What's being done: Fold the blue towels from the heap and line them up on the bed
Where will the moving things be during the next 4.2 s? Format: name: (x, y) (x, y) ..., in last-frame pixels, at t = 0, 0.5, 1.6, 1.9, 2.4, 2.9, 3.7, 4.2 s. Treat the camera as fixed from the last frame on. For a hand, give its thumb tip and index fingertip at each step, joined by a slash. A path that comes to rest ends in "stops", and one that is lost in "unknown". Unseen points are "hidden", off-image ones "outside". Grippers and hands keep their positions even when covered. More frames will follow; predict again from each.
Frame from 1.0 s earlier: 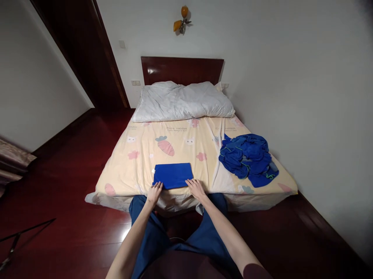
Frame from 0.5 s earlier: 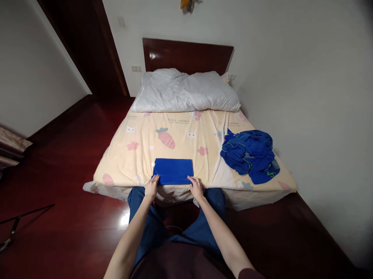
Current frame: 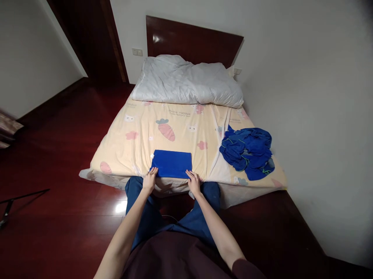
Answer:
left hand: (152, 177)/(159, 169) (152, 176)/(159, 170) (149, 178)/(156, 169) (149, 173)/(152, 168) (152, 168)/(150, 166) (160, 173)/(162, 165) (154, 171)/(160, 164) (149, 175)/(157, 167)
right hand: (190, 180)/(185, 171) (191, 179)/(185, 172) (191, 179)/(187, 172) (192, 178)/(188, 171) (192, 170)/(192, 168) (186, 174)/(187, 165) (192, 174)/(186, 165) (193, 178)/(188, 169)

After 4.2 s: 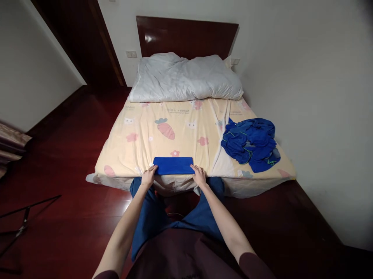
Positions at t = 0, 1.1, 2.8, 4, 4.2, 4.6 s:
blue towel: (174, 166) (176, 166) (175, 167) (119, 151) (118, 152) (117, 148)
left hand: (151, 174)/(159, 165) (155, 162)/(153, 157) (156, 161)/(155, 166) (90, 138)/(94, 139) (92, 139)/(95, 139) (93, 137)/(77, 129)
right hand: (195, 173)/(189, 165) (193, 164)/(194, 163) (191, 171)/(188, 165) (118, 166)/(119, 162) (117, 166)/(117, 163) (117, 167)/(124, 153)

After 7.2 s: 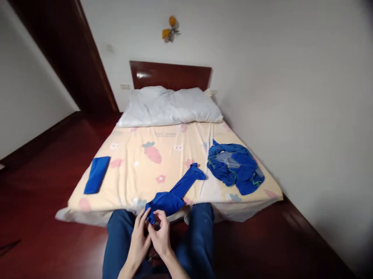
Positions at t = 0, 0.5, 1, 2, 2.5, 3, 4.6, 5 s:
blue towel: (174, 197) (161, 205) (152, 215) (105, 248) (90, 268) (89, 236) (162, 167) (156, 156)
left hand: (152, 227)/(150, 211) (130, 236)/(128, 234) (97, 254)/(93, 260) (94, 256)/(91, 264) unknown
right hand: (150, 222)/(152, 215) (155, 227)/(152, 221) (166, 213)/(164, 211) (121, 266)/(127, 259) (136, 253)/(132, 251) (172, 205)/(169, 205) (216, 144)/(215, 144) (208, 164)/(207, 163)

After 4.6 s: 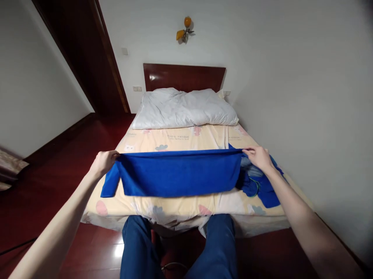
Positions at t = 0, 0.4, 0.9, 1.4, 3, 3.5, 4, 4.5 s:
blue towel: (181, 173) (176, 161) (178, 188) (173, 189) (175, 185) stops
right hand: (243, 150)/(242, 151) (232, 171)/(230, 170) (232, 205)/(228, 205) (213, 167)/(213, 166) (211, 187)/(213, 180) (220, 209)/(222, 200) (220, 227)/(218, 218) (220, 227)/(218, 218)

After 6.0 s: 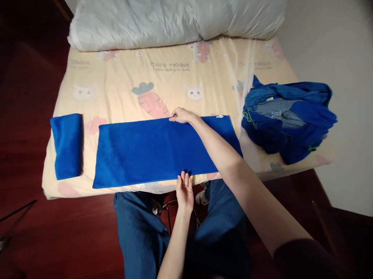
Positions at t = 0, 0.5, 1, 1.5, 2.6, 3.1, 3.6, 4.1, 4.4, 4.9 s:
blue towel: (168, 150) (172, 149) (188, 162) hidden hidden (167, 270) (158, 142) (164, 154) (167, 159) (170, 163)
left hand: (180, 177)/(180, 174) (180, 176)/(181, 187) (130, 200)/(132, 217) unknown
right hand: (169, 121)/(171, 121) (166, 114)/(168, 113) (209, 36)/(205, 45) unknown

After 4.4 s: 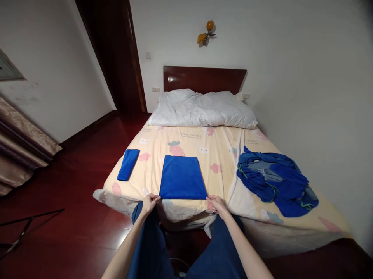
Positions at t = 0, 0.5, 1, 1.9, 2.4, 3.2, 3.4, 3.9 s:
left hand: (161, 196)/(159, 198) (159, 197)/(158, 199) (160, 198)/(158, 201) (163, 183)/(161, 190) (170, 158)/(169, 158) (169, 154)/(168, 154) (174, 156)/(174, 152) (179, 166)/(178, 159)
right hand: (205, 197)/(206, 198) (207, 200)/(208, 203) (203, 201)/(209, 204) (198, 163)/(199, 166) (195, 159)/(197, 160) (198, 156)/(200, 156) (192, 157)/(193, 153) (188, 165)/(189, 158)

